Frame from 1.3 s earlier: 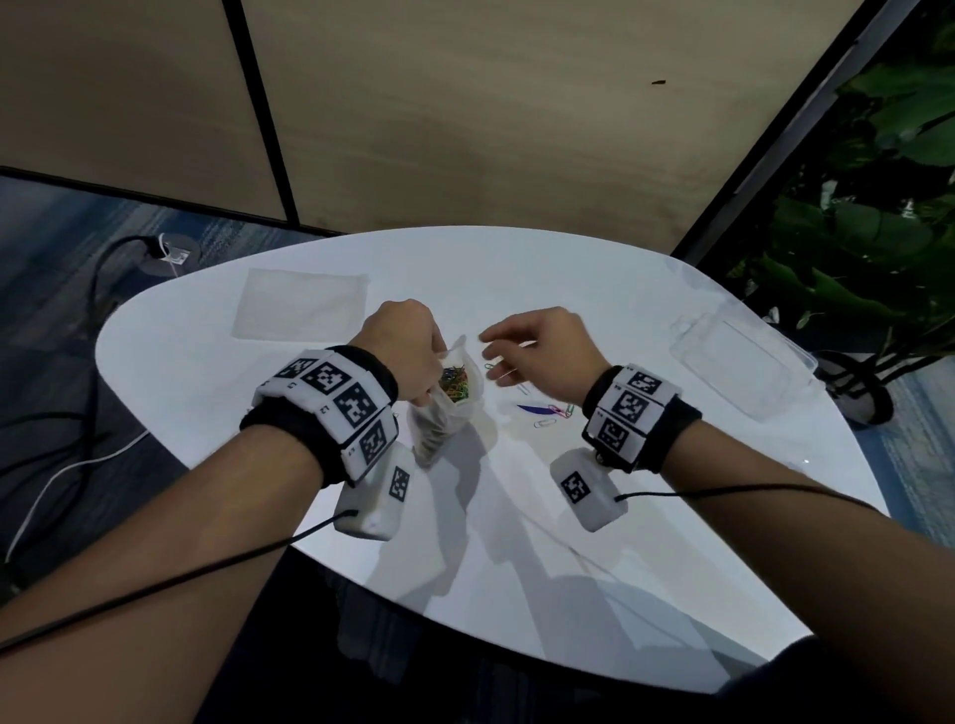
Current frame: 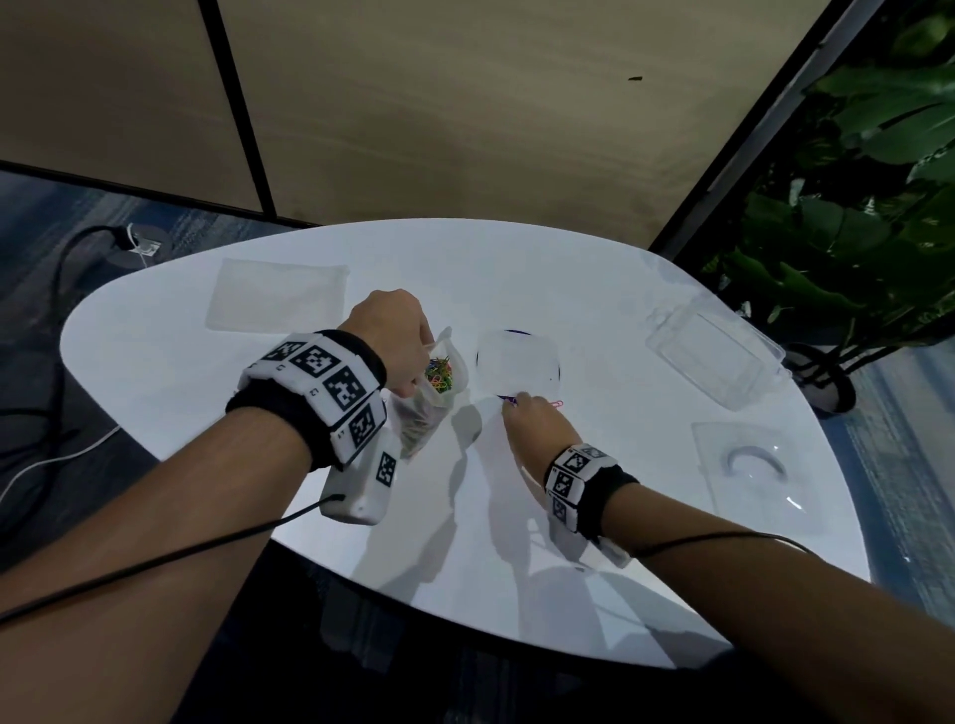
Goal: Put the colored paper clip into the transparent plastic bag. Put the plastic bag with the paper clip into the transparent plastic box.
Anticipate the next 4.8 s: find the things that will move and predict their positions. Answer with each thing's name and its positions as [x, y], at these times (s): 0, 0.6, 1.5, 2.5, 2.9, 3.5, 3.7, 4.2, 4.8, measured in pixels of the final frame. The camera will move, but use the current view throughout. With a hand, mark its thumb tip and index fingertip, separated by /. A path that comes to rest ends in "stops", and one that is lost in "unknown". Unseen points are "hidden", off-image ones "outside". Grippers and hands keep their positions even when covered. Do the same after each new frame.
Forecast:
clear plastic bag of colored paper clips: [428, 394] [432, 394] [430, 394] [430, 397] [430, 397] [424, 409] [430, 397] [489, 432] [494, 408]
left hand: [415, 366]/[429, 346] [414, 363]/[428, 351] [412, 359]/[423, 353] [416, 369]/[426, 350] [416, 371]/[429, 353] [417, 364]/[432, 353] [409, 359]/[430, 353] [508, 375]/[507, 376] [482, 355]/[474, 361]
right hand: [532, 423]/[514, 413] [515, 370]/[519, 370] [513, 393]/[547, 403] [514, 428]/[509, 426] [521, 443]/[515, 434] [436, 360]/[442, 357] [466, 342]/[456, 329] [504, 384]/[515, 402] [554, 376]/[557, 383]

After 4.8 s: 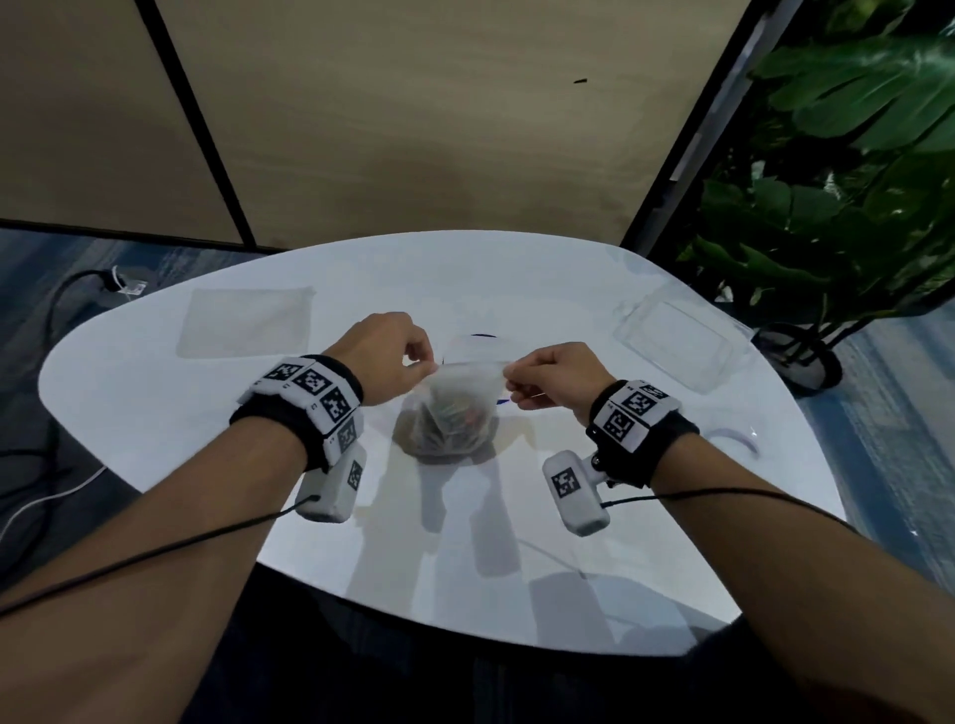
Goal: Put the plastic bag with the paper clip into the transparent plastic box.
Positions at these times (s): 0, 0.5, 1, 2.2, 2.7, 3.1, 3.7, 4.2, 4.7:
clear plastic bag of colored paper clips: [452, 411] [466, 375] stops
empty clear plastic bag: [245, 322] [245, 322] [250, 341] [588, 479] [551, 464] [504, 469] [504, 469] hidden hidden
transparent plastic box: [680, 337] [680, 337] [637, 346] [633, 451] stops
clear box lid with curved handle: [727, 442] hidden hidden [719, 456] [691, 359] [579, 423] [565, 436] [579, 427] [582, 423]
left hand: [432, 360]/[426, 366] [316, 375]/[306, 326] [284, 365]/[278, 365] [603, 458]/[582, 471] [547, 428]/[560, 416] [490, 397]/[496, 387] [523, 431]/[493, 400] [525, 419]/[509, 407] [529, 416]/[511, 390]
right hand: [506, 374]/[509, 380] [642, 376]/[652, 359] [654, 406]/[651, 401] [705, 483]/[783, 439] [722, 359]/[727, 337] [622, 419]/[620, 393] [600, 417]/[621, 406] [629, 423]/[636, 419] [633, 418]/[637, 396]

